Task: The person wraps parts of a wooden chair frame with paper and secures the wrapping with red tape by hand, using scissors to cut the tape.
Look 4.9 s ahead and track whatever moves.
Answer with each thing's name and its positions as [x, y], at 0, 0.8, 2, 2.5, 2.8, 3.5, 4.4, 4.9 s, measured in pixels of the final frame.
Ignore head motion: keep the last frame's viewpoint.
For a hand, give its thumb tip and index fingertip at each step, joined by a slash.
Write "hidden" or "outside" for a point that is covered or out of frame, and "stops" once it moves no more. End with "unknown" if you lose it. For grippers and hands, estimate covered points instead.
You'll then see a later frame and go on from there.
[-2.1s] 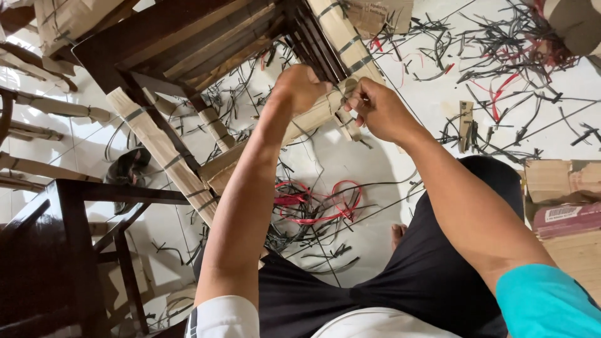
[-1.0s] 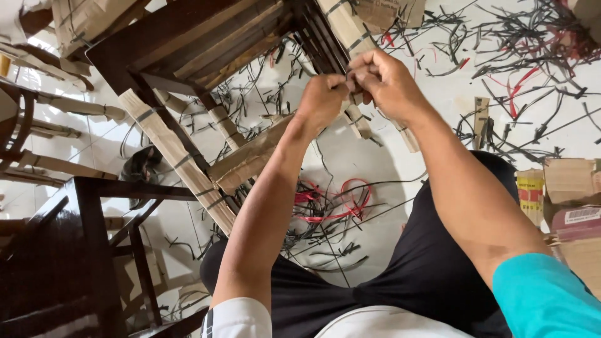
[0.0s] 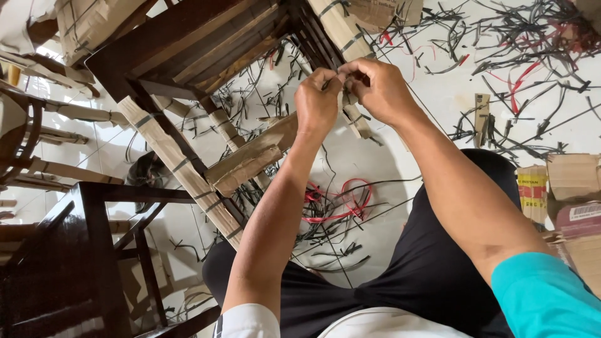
left hand: [339, 76]/[341, 85] [339, 84]/[336, 86] [343, 81]/[355, 88] [339, 80]/[345, 88] [337, 77]/[339, 81] [331, 86]/[336, 86] [341, 78]/[335, 84] [320, 80]/[325, 78]
right hand: [357, 86]/[338, 77] [349, 72]/[348, 86] [351, 84]/[354, 88] [348, 72]/[340, 66] [352, 86]/[347, 64] [359, 83]/[349, 75] [365, 68]/[368, 76] [372, 94]/[367, 94]

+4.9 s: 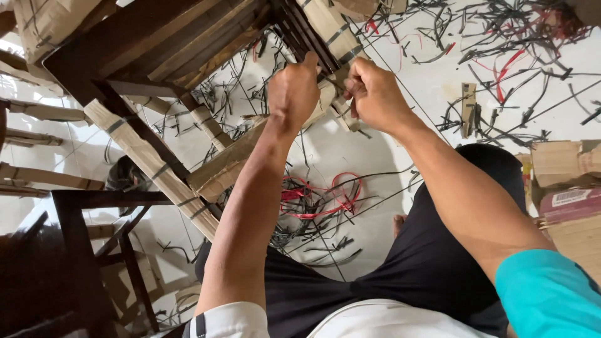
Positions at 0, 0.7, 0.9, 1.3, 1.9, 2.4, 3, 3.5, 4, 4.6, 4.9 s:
red plastic ribbon loop: [338, 195] [338, 195] [338, 195] [338, 195] [340, 195] [308, 187] [380, 113] [337, 102] [328, 105] [300, 118] [292, 147]
long black rubber strip: [332, 77] hidden hidden hidden hidden [302, 128] stops
right hand: [357, 90]/[352, 91] [344, 111]/[347, 114] [355, 117]/[355, 129] [319, 199]/[323, 205] [312, 230]/[316, 234] [290, 195]/[286, 195] [417, 73]/[416, 73] [348, 136]/[340, 131] [323, 162]/[321, 166] [312, 194]/[303, 178] [314, 192]/[312, 187]

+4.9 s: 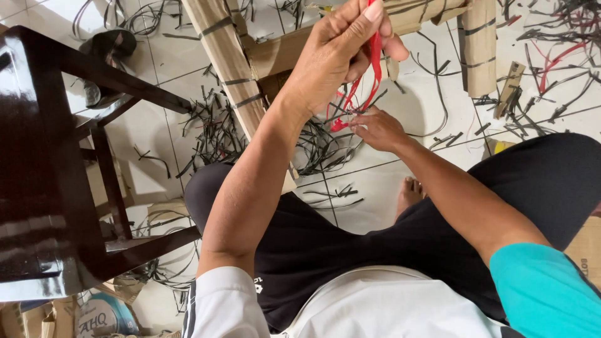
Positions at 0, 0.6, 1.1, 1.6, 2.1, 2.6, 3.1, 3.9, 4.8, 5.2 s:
pink utility knife: hidden hidden [423, 99] [574, 16] [483, 19] [449, 17] [485, 33] [511, 41] [494, 42] [472, 41]
red plastic ribbon loop: [374, 56] [564, 20] [397, 165] [443, 143] [435, 140] [433, 139] [444, 139] [448, 139] [443, 140] [430, 146]
long black rubber strip: [430, 19] [430, 19] [430, 19] [430, 19] [446, 26] [477, 8] [459, 22] [457, 22] [456, 9] [429, 8]
left hand: [380, 7]/[385, 37] [445, 70]/[438, 96] [385, 137]/[408, 106] [430, 80]/[402, 60] [431, 41]/[436, 49] [456, 25]/[470, 37] [433, 38]/[435, 40] [427, 26]/[422, 25] [415, 26]/outside [371, 40]/[348, 6]
right hand: [354, 126]/[348, 122] [351, 115]/[345, 116] [441, 115]/[434, 99] [506, 79]/[500, 69] [470, 53]/[457, 62] [443, 50]/[436, 67] [467, 40]/[461, 45] [466, 48]/[454, 63] [461, 48]/[450, 61] [440, 50]/[429, 61]

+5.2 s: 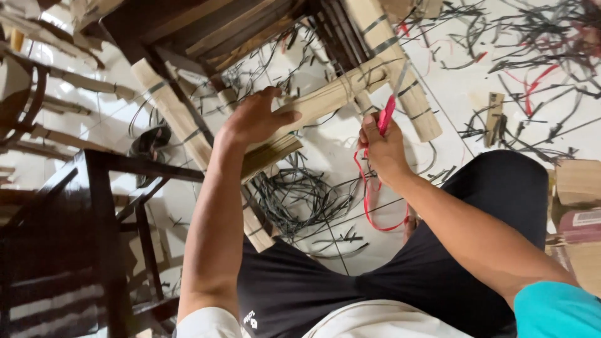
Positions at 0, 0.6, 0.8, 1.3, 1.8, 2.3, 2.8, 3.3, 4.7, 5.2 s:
pink utility knife: [390, 107] [351, 120] [333, 130] [319, 124] [326, 122] [315, 169] [303, 170] [289, 163] [304, 174] [280, 134]
red plastic ribbon loop: [379, 195] [367, 212] [363, 217] [349, 216] [344, 211] [353, 197] [348, 204] [338, 200] [347, 219] [321, 228]
long black rubber strip: [333, 99] [308, 114] [290, 136] [267, 151] [280, 151] [284, 160] [270, 161] [261, 154] [270, 157] [249, 150]
left hand: [297, 127]/[282, 104] [287, 134]/[261, 123] [280, 134]/[259, 122] [248, 148]/[245, 142] [247, 140]/[240, 144] [244, 135]/[239, 129] [237, 129]/[243, 127] [248, 122]/[255, 132] [248, 116]/[256, 120] [241, 143]/[246, 146]
right hand: [368, 117]/[362, 126] [328, 131]/[328, 140] [311, 142]/[312, 150] [293, 138]/[297, 145] [301, 135]/[303, 142] [294, 178]/[296, 184] [285, 179]/[283, 181] [269, 167]/[266, 166] [282, 182]/[280, 185] [256, 145]/[259, 152]

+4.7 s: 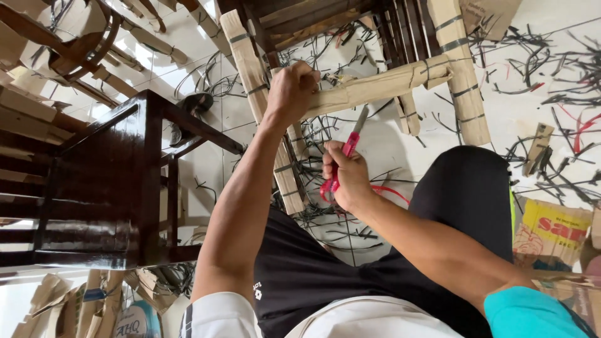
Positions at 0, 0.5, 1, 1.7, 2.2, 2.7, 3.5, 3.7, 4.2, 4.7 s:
pink utility knife: [351, 142] [346, 91] [336, 93] [323, 82] [329, 76] [336, 88] [334, 101] [333, 100] [340, 94] [341, 94]
red plastic ribbon loop: [383, 192] [362, 189] [353, 185] [354, 181] [353, 180] [359, 179] [354, 186] [355, 186] [354, 184] [351, 182]
long black rubber strip: [324, 117] [313, 101] [308, 101] [299, 94] [300, 96] [311, 99] [306, 103] [305, 101] [309, 98] [303, 99]
left hand: [312, 77]/[318, 83] [303, 96]/[306, 102] [306, 90]/[313, 95] [295, 86]/[297, 96] [291, 116]/[293, 108] [307, 117]/[308, 120] [298, 104]/[308, 100] [299, 106]/[302, 92] [299, 94]/[306, 94] [279, 81]/[287, 88]
right hand: [329, 144]/[326, 147] [321, 97]/[322, 105] [313, 103]/[316, 112] [307, 97]/[300, 87] [311, 84]/[314, 88] [316, 95]/[316, 98] [317, 117]/[315, 95] [317, 111]/[311, 97] [321, 97]/[321, 103] [318, 98]/[314, 100]

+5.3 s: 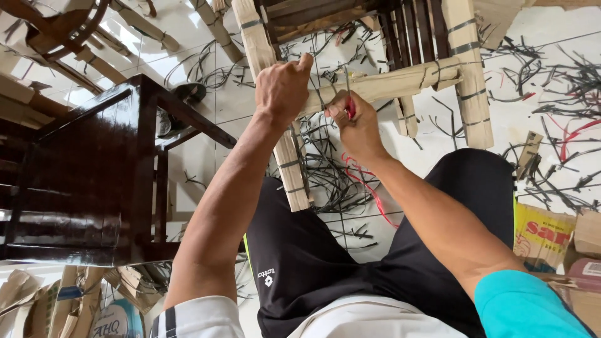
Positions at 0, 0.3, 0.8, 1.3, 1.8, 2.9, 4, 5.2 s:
pink utility knife: [350, 106] [356, 103] [353, 92] [353, 84] [343, 87] [346, 87] [347, 92] [358, 90]
red plastic ribbon loop: [367, 186] [367, 184] [364, 183] [365, 179] [369, 179] [368, 179] [360, 180] [358, 178]
left hand: [294, 69]/[303, 64] [313, 87]/[319, 91] [317, 100]/[326, 96] [316, 94]/[320, 95] [313, 90]/[318, 98] [313, 96]/[318, 98] [311, 108]/[321, 106] [306, 72]/[316, 83]
right hand: [330, 111]/[331, 113] [333, 108]/[335, 116] [333, 92]/[333, 92] [327, 94]/[331, 77] [321, 95]/[321, 86] [327, 90]/[327, 94] [325, 92]/[320, 97] [335, 89]/[339, 99]

